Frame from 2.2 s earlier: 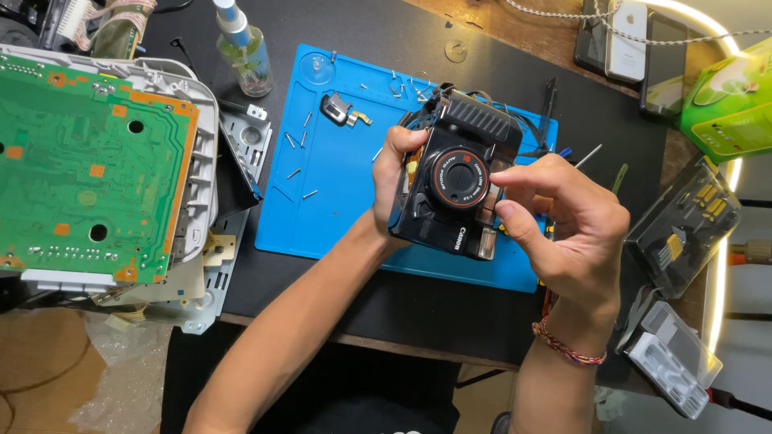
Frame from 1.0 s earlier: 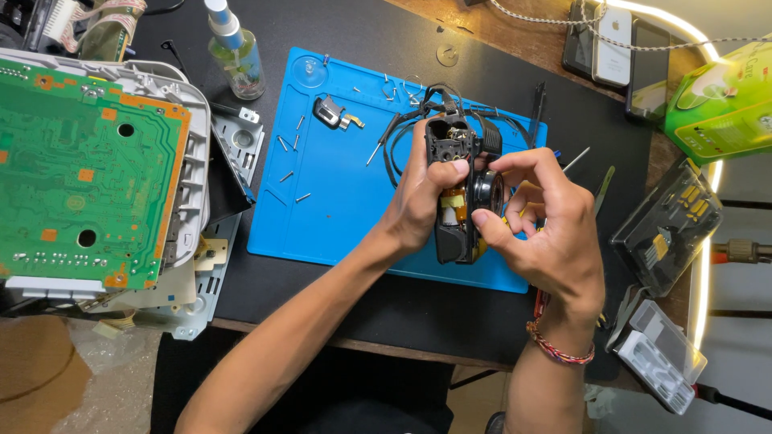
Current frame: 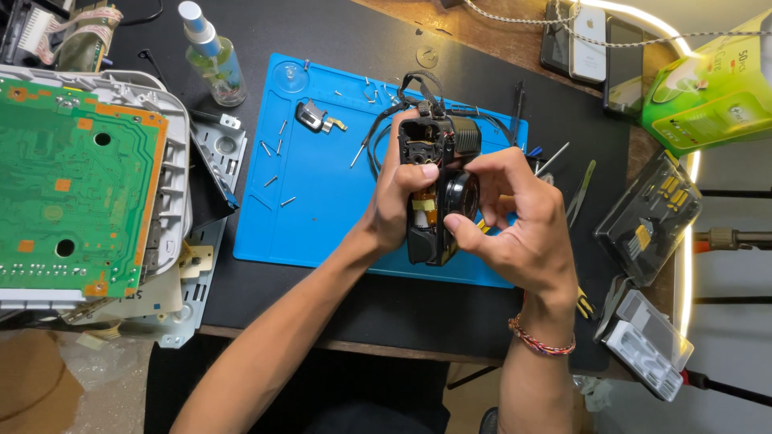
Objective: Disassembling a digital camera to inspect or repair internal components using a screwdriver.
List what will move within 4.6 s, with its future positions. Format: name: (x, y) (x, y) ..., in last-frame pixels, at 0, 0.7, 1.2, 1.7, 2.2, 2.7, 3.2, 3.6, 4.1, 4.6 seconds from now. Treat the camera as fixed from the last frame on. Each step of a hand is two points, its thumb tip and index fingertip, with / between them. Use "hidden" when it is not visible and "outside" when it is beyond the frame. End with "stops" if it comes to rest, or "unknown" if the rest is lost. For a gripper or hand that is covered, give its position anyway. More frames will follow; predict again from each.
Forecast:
left hand: (429, 169)/(437, 125) (437, 164)/(430, 116) (444, 176)/(427, 112) (442, 171)/(423, 108) (463, 195)/(428, 116) (446, 181)/(421, 116) (466, 221)/(455, 136) (457, 206)/(442, 122) (417, 134)/(368, 29) (414, 129)/(364, 51)
right hand: (449, 218)/(471, 175) (454, 202)/(476, 173) (455, 209)/(467, 167) (459, 205)/(472, 164) (445, 226)/(473, 124) (539, 172)/(540, 149) (461, 207)/(488, 126) (447, 213)/(467, 109) (409, 80)/(407, 9) (392, 118)/(383, 20)

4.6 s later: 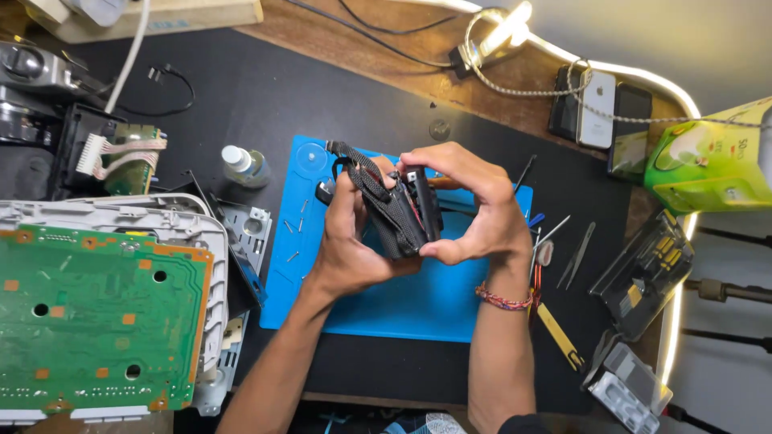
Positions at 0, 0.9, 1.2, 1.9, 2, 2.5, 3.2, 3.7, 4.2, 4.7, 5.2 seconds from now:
left hand: (429, 247)/(388, 186) (431, 243)/(414, 231) (427, 243)/(411, 229) (420, 262)/(406, 239) (418, 262)/(404, 242) (410, 247)/(405, 251) (405, 245)/(402, 265) (406, 238)/(403, 259) (375, 200)/(384, 216) (427, 247)/(383, 202) (372, 221)/(336, 168)
right hand: (412, 261)/(405, 159) (459, 267)/(457, 189) (462, 265)/(462, 191) (467, 259)/(466, 189) (464, 259)/(466, 191) (465, 260)/(466, 192) (475, 263)/(468, 202) (476, 256)/(470, 192) (455, 241)/(449, 172) (416, 232)/(410, 165) (437, 245)/(425, 175)

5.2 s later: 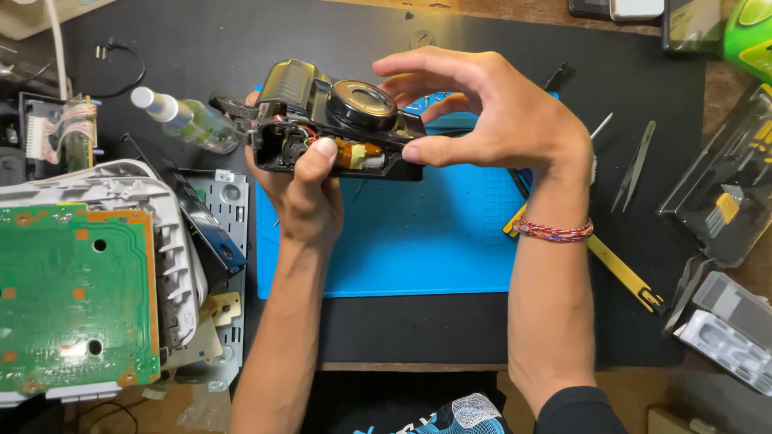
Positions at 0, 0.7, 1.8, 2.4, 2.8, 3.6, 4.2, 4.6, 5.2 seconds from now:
thin metal screwdriver bit: hidden (352, 183) (363, 197) (417, 170) (415, 157) (412, 140) (435, 158) (452, 145) (519, 171)
left hand: (325, 144)/(276, 91) (327, 132)/(284, 97) (310, 119)/(263, 108) (329, 122)/(268, 106) (365, 133)/(278, 105) (387, 149)/(289, 114) (357, 132)/(269, 110) (373, 148)/(317, 112) (473, 194)/(418, 135)
right hand: (408, 158)/(374, 71) (397, 140)/(372, 97) (383, 184)/(390, 193) (438, 158)/(432, 161) (429, 156)/(427, 153) (429, 143)/(430, 140) (458, 143)/(455, 145) (464, 140)/(470, 134) (538, 184)/(580, 160)

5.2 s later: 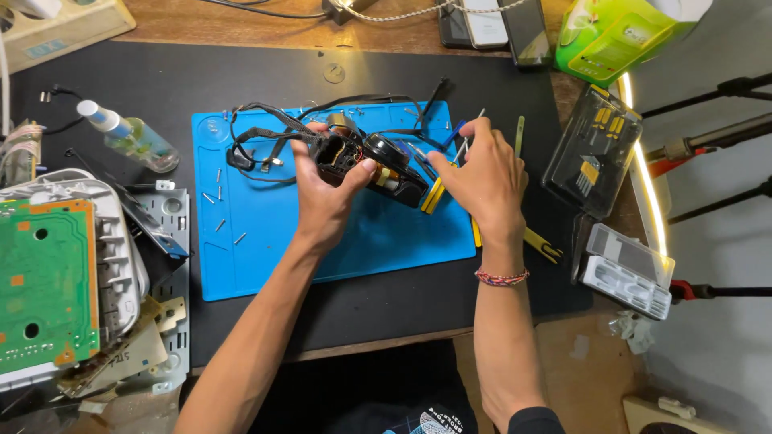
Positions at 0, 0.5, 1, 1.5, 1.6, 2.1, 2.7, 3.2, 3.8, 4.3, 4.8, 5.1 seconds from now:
left hand: (377, 162)/(331, 127) (308, 138)/(262, 121) (290, 129)/(228, 112) (291, 138)/(232, 120) (291, 138)/(232, 120) (309, 151)/(241, 124) (299, 139)/(230, 119) (287, 130)/(238, 121) (283, 125)/(236, 124) (284, 127)/(223, 126) (294, 129)/(224, 126) (298, 126)/(227, 129)
right hand: (434, 157)/(462, 137) (430, 141)/(417, 111) (392, 171)/(368, 160) (392, 183)/(376, 164) (391, 183)/(373, 163) (393, 179)/(373, 167) (371, 180)/(353, 170) (399, 182)/(376, 165) (360, 175)/(339, 155) (354, 169)/(332, 152) (363, 170)/(337, 153) (364, 166)/(338, 146)

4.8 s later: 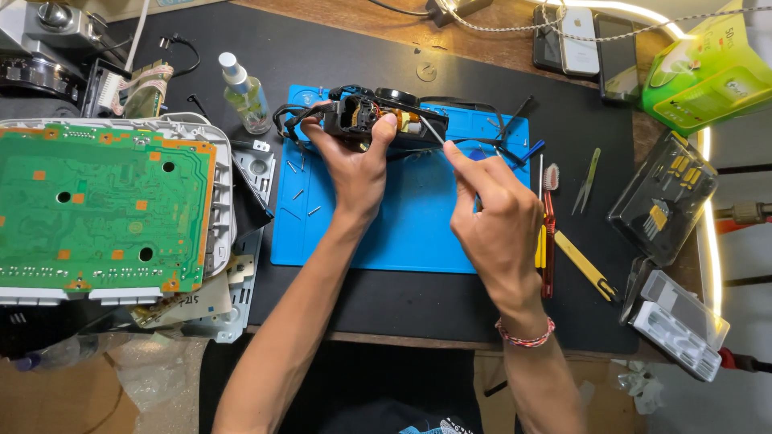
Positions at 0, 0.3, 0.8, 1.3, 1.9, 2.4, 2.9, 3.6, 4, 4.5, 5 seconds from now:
left hand: (396, 116)/(329, 101) (398, 114)/(328, 104) (410, 124)/(343, 105) (418, 124)/(345, 103) (421, 128)/(348, 100) (425, 134)/(355, 99) (411, 131)/(345, 96) (404, 129)/(336, 100) (425, 157)/(381, 109) (430, 155)/(391, 104) (383, 118)/(345, 95)
right hand: (462, 167)/(443, 147) (461, 165)/(443, 140) (461, 172)/(440, 145) (461, 162)/(445, 133) (467, 163)/(448, 137) (473, 162)/(451, 144) (478, 155)/(446, 140) (454, 166)/(434, 135) (501, 185)/(445, 163) (504, 189)/(473, 169) (490, 166)/(473, 134)

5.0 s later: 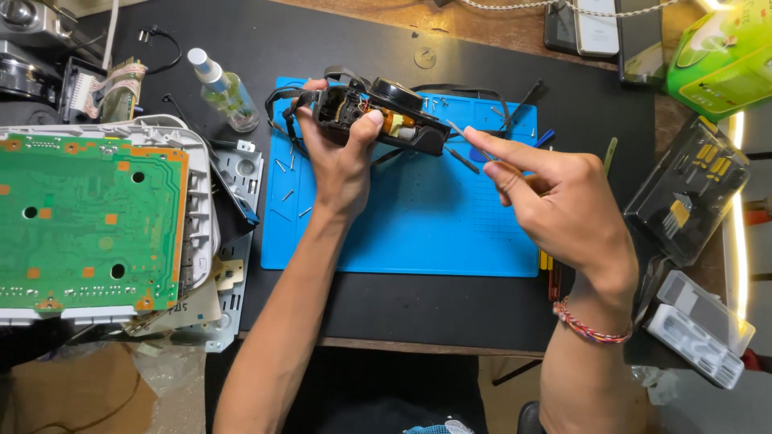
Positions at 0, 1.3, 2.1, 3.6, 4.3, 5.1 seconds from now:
left hand: (371, 115)/(331, 89) (368, 96)/(350, 93) (377, 87)/(364, 103) (398, 109)/(366, 106) (401, 124)/(372, 101) (347, 113)/(356, 88)
right hand: (488, 168)/(469, 133) (473, 151)/(461, 117) (452, 149)/(447, 139) (449, 162)/(448, 163) (444, 165)/(441, 169) (464, 137)/(450, 121)

